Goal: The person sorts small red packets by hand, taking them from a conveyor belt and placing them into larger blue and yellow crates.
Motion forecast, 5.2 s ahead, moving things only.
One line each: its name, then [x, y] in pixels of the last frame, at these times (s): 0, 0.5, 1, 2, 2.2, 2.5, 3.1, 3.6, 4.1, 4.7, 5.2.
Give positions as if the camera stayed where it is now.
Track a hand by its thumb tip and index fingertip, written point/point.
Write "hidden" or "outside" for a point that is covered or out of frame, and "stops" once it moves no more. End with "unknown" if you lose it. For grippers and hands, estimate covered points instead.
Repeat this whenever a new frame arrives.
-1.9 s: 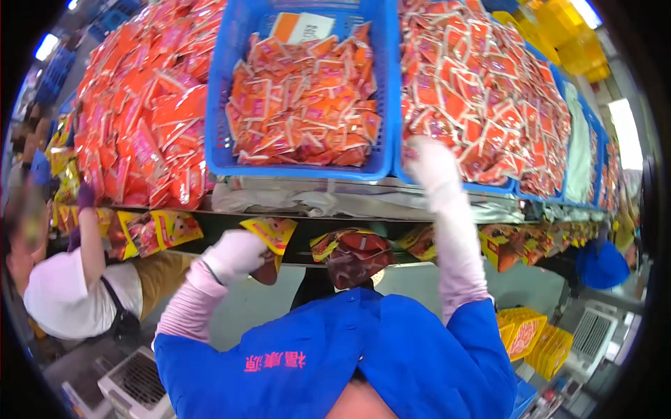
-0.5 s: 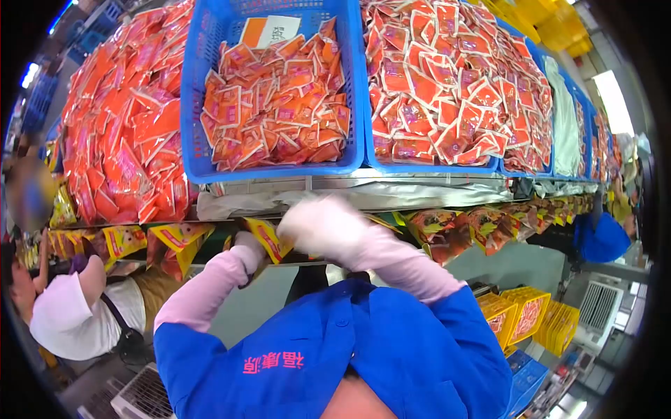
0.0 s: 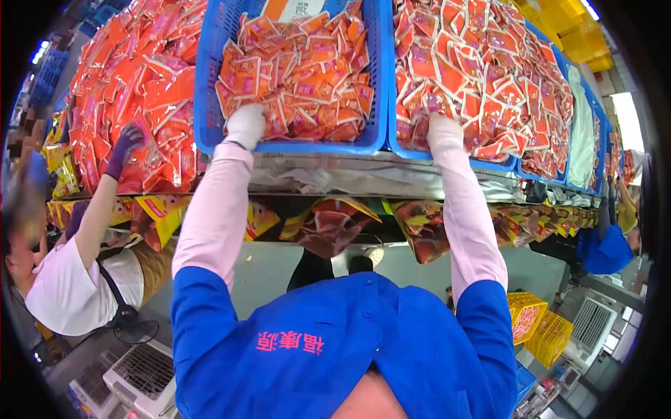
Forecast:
yellow and clear snack bag: [330, 225] [288, 238] [294, 217] [183, 226] [138, 229] [138, 229] [138, 229] [138, 229] [138, 229] hidden hidden
yellow and clear snack bag: [421, 228] [421, 228] [421, 228] [421, 228] [303, 227] [287, 216] [194, 238] [194, 238] [194, 238] hidden hidden
yellow and clear snack bag: hidden hidden hidden hidden hidden hidden [321, 231] [293, 232] [256, 232] [224, 223] [224, 223]
yellow and clear snack bag: hidden hidden hidden hidden hidden hidden [396, 228] [396, 228] [396, 228] [396, 228] [260, 213]
left hand: [261, 115]/[263, 113] [248, 250]/[256, 238] [298, 225]/[298, 217] [269, 108]/[267, 106] [282, 227]/[288, 222] [294, 217]/[292, 213] [278, 111]/[275, 105] [284, 253]/[280, 247] [259, 238]/[253, 237] [221, 119]/[218, 123] [283, 249]/[274, 231]
right hand: [435, 122]/[437, 120] [298, 229]/[295, 222] [345, 207]/[338, 198] [337, 226]/[336, 202] [326, 217]/[327, 204] [314, 225]/[310, 213] [403, 124]/[404, 115] [284, 253]/[286, 238] [279, 228]/[273, 223] [415, 131]/[416, 112] [277, 240]/[270, 232]

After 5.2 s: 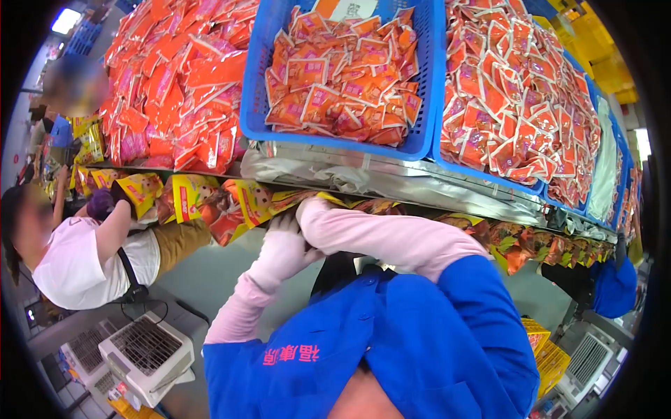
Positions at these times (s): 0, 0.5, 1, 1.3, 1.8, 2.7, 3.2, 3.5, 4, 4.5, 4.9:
yellow and clear snack bag: [299, 204] [286, 212] hidden hidden hidden hidden hidden hidden hidden hidden hidden
yellow and clear snack bag: hidden [354, 217] [354, 217] [301, 204] [256, 194] [223, 207] hidden hidden hidden hidden hidden
yellow and clear snack bag: hidden [431, 230] [431, 230] hidden hidden [298, 217] [275, 213] [275, 213] [275, 213] [275, 213] hidden
yellow and clear snack bag: hidden hidden hidden hidden hidden hidden [336, 213] [336, 213] [298, 210] [289, 214] [222, 209]
small orange packet: hidden [327, 100] [296, 193] hidden hidden hidden hidden hidden hidden hidden hidden
small red white-edged packet: hidden hidden [457, 135] [270, 213] hidden hidden hidden hidden hidden hidden hidden
left hand: [319, 243]/[312, 224] [320, 119]/[309, 108] [284, 186]/[292, 179] [287, 221]/[280, 219] [264, 242]/[262, 235] [304, 233]/[301, 229] [281, 162]/[276, 158] [298, 94]/[295, 92] [286, 235]/[290, 228] [285, 218]/[282, 211] [290, 120]/[287, 118]
right hand: [314, 233]/[308, 225] [455, 138]/[467, 122] [456, 151]/[452, 136] [289, 219]/[288, 202] [265, 217]/[272, 213] [320, 220]/[319, 211] [462, 139]/[468, 120] [467, 151]/[470, 145] [314, 232]/[318, 229] [431, 149]/[438, 138] [469, 144]/[470, 141]

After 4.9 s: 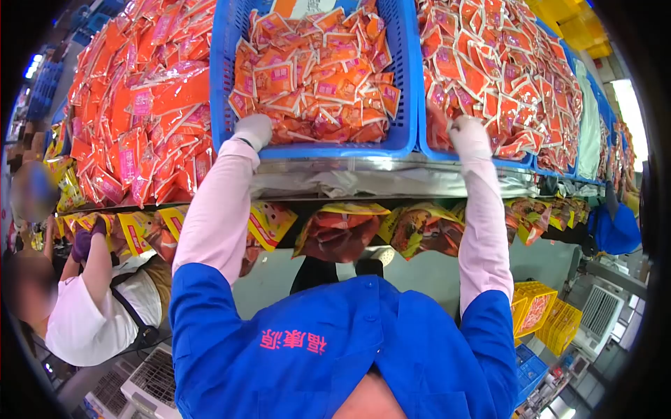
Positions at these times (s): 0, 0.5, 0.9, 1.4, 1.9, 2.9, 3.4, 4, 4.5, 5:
yellow and clear snack bag: [339, 230] [314, 217] [293, 218] [260, 227] [229, 236] hidden hidden hidden hidden hidden
yellow and clear snack bag: hidden hidden [383, 232] [383, 232] [307, 227] [258, 242] hidden hidden hidden hidden
yellow and clear snack bag: hidden hidden hidden hidden [400, 230] [400, 230] [308, 231] [277, 229] hidden hidden
yellow and clear snack bag: hidden hidden hidden hidden hidden hidden hidden [352, 241] [352, 241] [276, 233]
left hand: [265, 133]/[262, 130] [266, 253]/[273, 238] [296, 234]/[292, 227] [269, 252]/[272, 241] [306, 272]/[300, 268] [321, 260]/[328, 254] [298, 268]/[300, 260] [274, 247]/[274, 242] [326, 118]/[319, 116] [281, 262]/[274, 255]
right hand: [454, 129]/[454, 125] [308, 246]/[302, 242] [308, 258]/[308, 255] [445, 123]/[449, 106] [315, 249]/[316, 242] [433, 117]/[437, 108] [373, 240]/[351, 230] [337, 198]/[324, 186] [461, 140]/[461, 134] [288, 254]/[279, 247]

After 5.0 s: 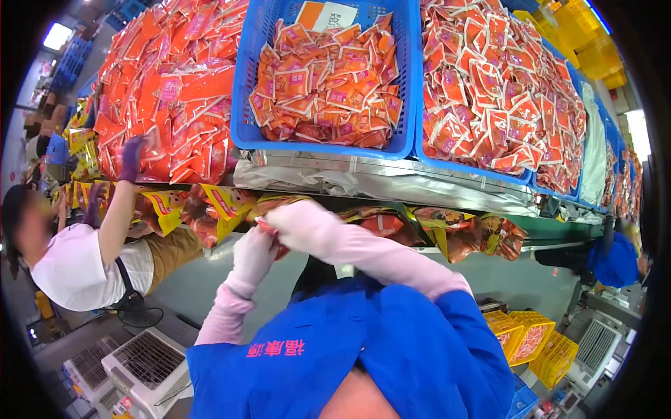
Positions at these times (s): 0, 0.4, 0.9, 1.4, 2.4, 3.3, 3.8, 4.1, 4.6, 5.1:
yellow and clear snack bag: hidden [343, 188] [343, 188] [298, 206] hidden hidden hidden hidden hidden hidden
yellow and clear snack bag: hidden hidden hidden hidden hidden [335, 224] [335, 224] [277, 228] [256, 196] hidden
left hand: [275, 244]/[270, 237] [276, 222]/[274, 213] [339, 116]/[340, 106] [276, 239]/[285, 226] [344, 110]/[343, 108] [343, 129]/[338, 125] [290, 195]/[294, 192] [288, 255]/[277, 234] [254, 245]/[251, 242] [387, 390]/[384, 393]
right hand: [282, 232]/[275, 226] [347, 172]/[339, 156] [438, 161]/[429, 140] [311, 239]/[312, 234] [330, 213]/[326, 201] [424, 117]/[432, 107] [435, 118]/[430, 114] [289, 213]/[285, 202] [277, 198]/[273, 194] [346, 323]/[337, 323]

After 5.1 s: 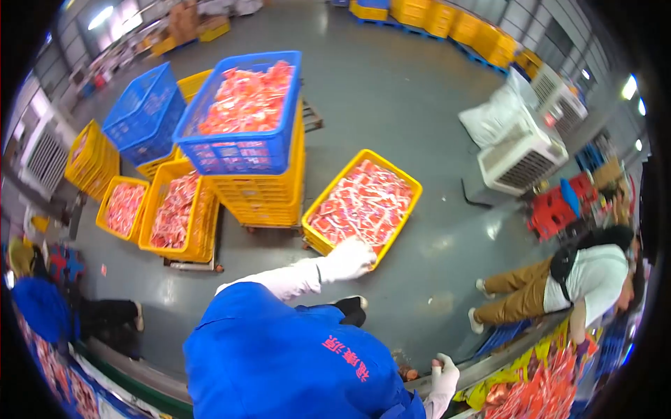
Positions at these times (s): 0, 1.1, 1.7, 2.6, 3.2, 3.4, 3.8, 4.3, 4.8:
blue plastic crate: [243, 113] [241, 125] [241, 140] [248, 123] [265, 153] [279, 176] [298, 178] [315, 205] [519, 394]
left hand: [367, 266]/[370, 260] [207, 143]/[204, 139] [209, 150]/[208, 141] [208, 162]/[205, 156] [202, 145]/[213, 137] [229, 173]/[241, 167] [255, 176]/[269, 174] [318, 216]/[338, 215] [480, 405]/[492, 397]
right hand: [438, 361]/[443, 355] [252, 140]/[256, 136] [295, 211]/[298, 202] [220, 168]/[221, 155] [248, 227]/[255, 217] [279, 241]/[283, 233] [215, 204]/[228, 192] [222, 269]/[242, 273] outside

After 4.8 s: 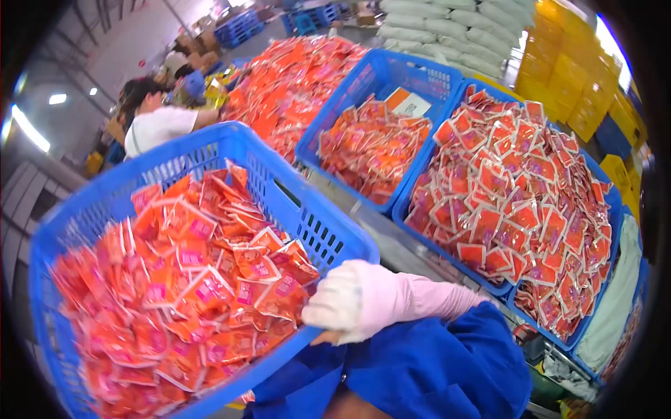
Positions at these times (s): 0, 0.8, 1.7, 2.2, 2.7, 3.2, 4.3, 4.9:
blue plastic crate: [194, 278] [395, 85] [473, 52] hidden hidden hidden hidden hidden
bunch of red-orange packets: hidden hidden hidden hidden hidden hidden outside [236, 195]
left hand: [229, 292]/[225, 274] [367, 52]/[361, 41] [382, 116]/[382, 98] [358, 142]/[360, 134] [275, 308]/[270, 305] outside outside [224, 229]/[224, 216]
right hand: [321, 341]/[323, 314] [443, 140]/[429, 138] [408, 101]/[422, 98] [369, 164]/[374, 160] [331, 180]/[336, 179] outside outside [276, 213]/[265, 187]

